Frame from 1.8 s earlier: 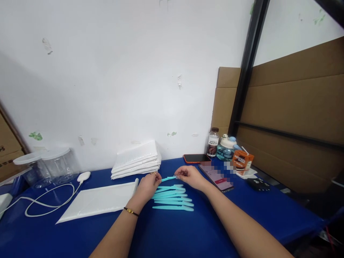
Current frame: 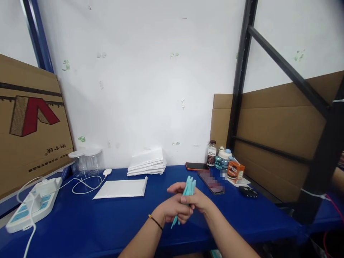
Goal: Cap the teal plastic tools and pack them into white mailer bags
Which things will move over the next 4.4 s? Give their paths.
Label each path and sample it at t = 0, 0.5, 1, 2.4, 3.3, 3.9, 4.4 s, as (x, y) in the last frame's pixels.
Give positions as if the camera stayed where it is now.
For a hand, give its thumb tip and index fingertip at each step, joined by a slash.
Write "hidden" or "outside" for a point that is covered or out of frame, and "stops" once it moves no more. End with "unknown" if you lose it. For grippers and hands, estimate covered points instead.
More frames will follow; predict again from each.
bunch of teal plastic tools: (186, 196) (194, 190) (197, 185) (172, 151) hidden hidden hidden
white mailer bag: (122, 188) (119, 190) (123, 193) (162, 185) (162, 179) (163, 190) (168, 195)
left hand: (193, 211)/(191, 208) (136, 203)/(139, 177) (145, 199)/(150, 182) (173, 172)/(167, 152) (174, 171)/(150, 151) (159, 166)/(160, 160) (163, 167)/(164, 168)
right hand: (182, 201)/(177, 191) (188, 184)/(188, 185) (191, 177)/(189, 178) (160, 152)/(161, 153) (167, 166)/(168, 149) (171, 166)/(169, 165) (174, 167)/(172, 162)

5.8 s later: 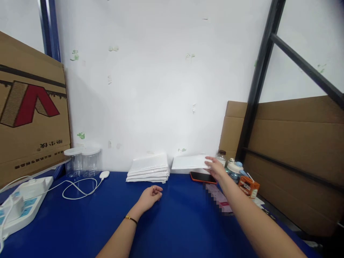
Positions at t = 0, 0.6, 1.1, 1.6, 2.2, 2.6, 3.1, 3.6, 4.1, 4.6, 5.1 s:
white mailer bag: (191, 163) (183, 177) (186, 176) stops
white mailer bag: (149, 161) (149, 161) (147, 164) (148, 189) (167, 184) (155, 178) (126, 176) (133, 184) (141, 178) (115, 186) (116, 192)
bunch of teal plastic tools: hidden hidden hidden hidden hidden (173, 195) (164, 203) (170, 203) (170, 203) (168, 201) (164, 201)
left hand: (163, 194)/(163, 191) (163, 194)/(163, 191) (150, 175)/(154, 180) (136, 176)/(142, 173) (166, 172)/(158, 166) (160, 173)/(151, 164) (131, 171)/(126, 165) (126, 177)/(133, 171) (140, 175)/(143, 170) (119, 180)/(116, 180) (123, 183)/(108, 178)
right hand: (205, 162)/(205, 158) (191, 168)/(190, 167) (163, 161)/(164, 159) (166, 203)/(157, 205) (177, 184)/(173, 190) (175, 189)/(174, 194) (170, 197)/(170, 196) (174, 186)/(172, 183) (159, 202)/(159, 197) (176, 201)/(178, 201) (171, 211)/(166, 195)

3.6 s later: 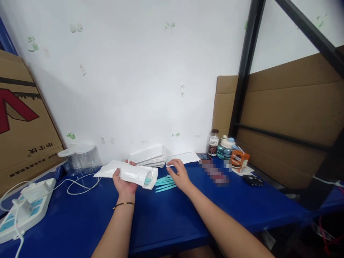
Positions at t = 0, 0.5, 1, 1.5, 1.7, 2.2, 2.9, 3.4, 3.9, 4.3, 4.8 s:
white mailer bag: (128, 173) (135, 167) (112, 177) (116, 182) stops
bunch of teal plastic tools: (166, 183) (166, 183) (165, 182) (161, 183) (165, 194) (174, 194) stops
teal plastic tool: hidden hidden hidden hidden hidden (169, 182) (163, 173) (162, 170) stops
teal plastic tool: hidden hidden hidden hidden hidden hidden hidden (170, 190) (169, 180) (165, 177) (166, 176)
left hand: (120, 168)/(127, 162) (134, 165)/(136, 159) (116, 171)/(114, 171) (119, 174)/(102, 171) (150, 169)/(148, 163) (165, 184)/(167, 184) (162, 176)/(163, 178) (172, 188)/(170, 187) (167, 180)/(168, 182) (166, 180)/(165, 180) (166, 181)/(167, 183)
right hand: (168, 168)/(166, 166) (156, 184)/(156, 180) (173, 181)/(175, 180) (168, 190)/(163, 177) (172, 200)/(166, 186) (177, 178)/(176, 178) (180, 174)/(180, 176) (182, 188)/(182, 186) (181, 179)/(181, 179) (180, 182)/(180, 181) (182, 178)/(181, 179)

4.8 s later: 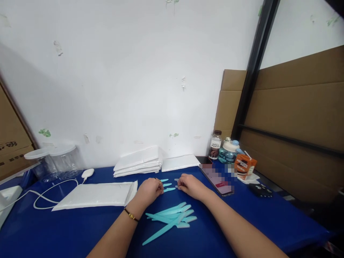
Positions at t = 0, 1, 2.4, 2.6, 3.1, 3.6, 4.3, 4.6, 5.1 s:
teal plastic tool: hidden hidden (166, 193) (165, 194) (166, 191) (160, 185) hidden hidden hidden
teal plastic tool: (166, 229) (166, 229) (166, 229) (166, 229) (166, 229) (166, 229) (163, 196) (156, 187) hidden
left hand: (161, 192)/(162, 193) (162, 193)/(163, 195) (163, 194)/(164, 196) (164, 194)/(165, 195) (163, 189)/(163, 194) (162, 187)/(162, 190) (164, 192)/(162, 199) (156, 184)/(158, 180) (171, 210)/(170, 206)
right hand: (180, 188)/(179, 189) (182, 192)/(181, 191) (180, 193)/(180, 193) (178, 194)/(179, 193) (179, 191)/(179, 193) (185, 198)/(182, 196) (182, 192)/(182, 192) (185, 183)/(184, 182) (183, 209)/(183, 205)

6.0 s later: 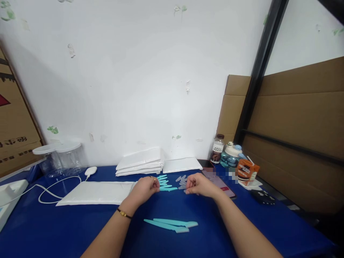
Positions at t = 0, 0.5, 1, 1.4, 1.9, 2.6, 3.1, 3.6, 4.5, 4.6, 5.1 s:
white mailer bag: (99, 193) (99, 193) (99, 193) (99, 193) (99, 193) (99, 193) (99, 193) (105, 194) (112, 195) stops
bunch of teal plastic tools: (162, 183) (162, 183) (162, 183) (162, 183) (162, 183) (162, 183) (162, 189) (165, 200) (168, 214) stops
teal plastic tool: (176, 223) (176, 223) (170, 205) (164, 189) hidden hidden hidden hidden hidden hidden hidden
teal plastic tool: (167, 226) (167, 226) (167, 226) (167, 226) (167, 226) (158, 189) hidden hidden hidden hidden hidden
pile of clear plastic caps: (182, 181) (182, 181) (182, 181) (182, 181) (182, 181) (182, 181) (182, 181) (188, 190) (188, 196) stops
left hand: (158, 190)/(158, 190) (168, 206)/(167, 198) (168, 207)/(168, 203) (160, 188)/(160, 188) (165, 225)/(165, 212) (155, 189)/(156, 185) (171, 198)/(165, 181) unknown
right hand: (185, 192)/(188, 190) (187, 196)/(187, 194) (184, 211)/(184, 203) (184, 188)/(186, 187) (185, 208)/(186, 204) (190, 187)/(191, 187) (193, 176)/(189, 175) (181, 191)/(174, 184) (184, 181)/(183, 182) (183, 179)/(183, 180) (179, 183)/(179, 184)

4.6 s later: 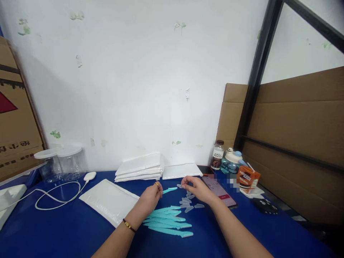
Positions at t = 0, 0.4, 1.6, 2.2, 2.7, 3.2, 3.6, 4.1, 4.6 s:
left hand: (159, 192)/(161, 194) (163, 193)/(165, 195) (161, 194)/(162, 196) (164, 194)/(164, 196) (165, 212)/(163, 209) (164, 216)/(163, 212) (164, 198)/(162, 198) (162, 197)/(162, 196) (159, 208)/(160, 207)
right hand: (183, 185)/(183, 187) (179, 190)/(179, 191) (184, 186)/(185, 187) (182, 189)/(180, 190) (191, 194)/(191, 194) (186, 189)/(188, 189) (183, 194)/(184, 195) (183, 192)/(182, 194) (190, 193)/(190, 194)

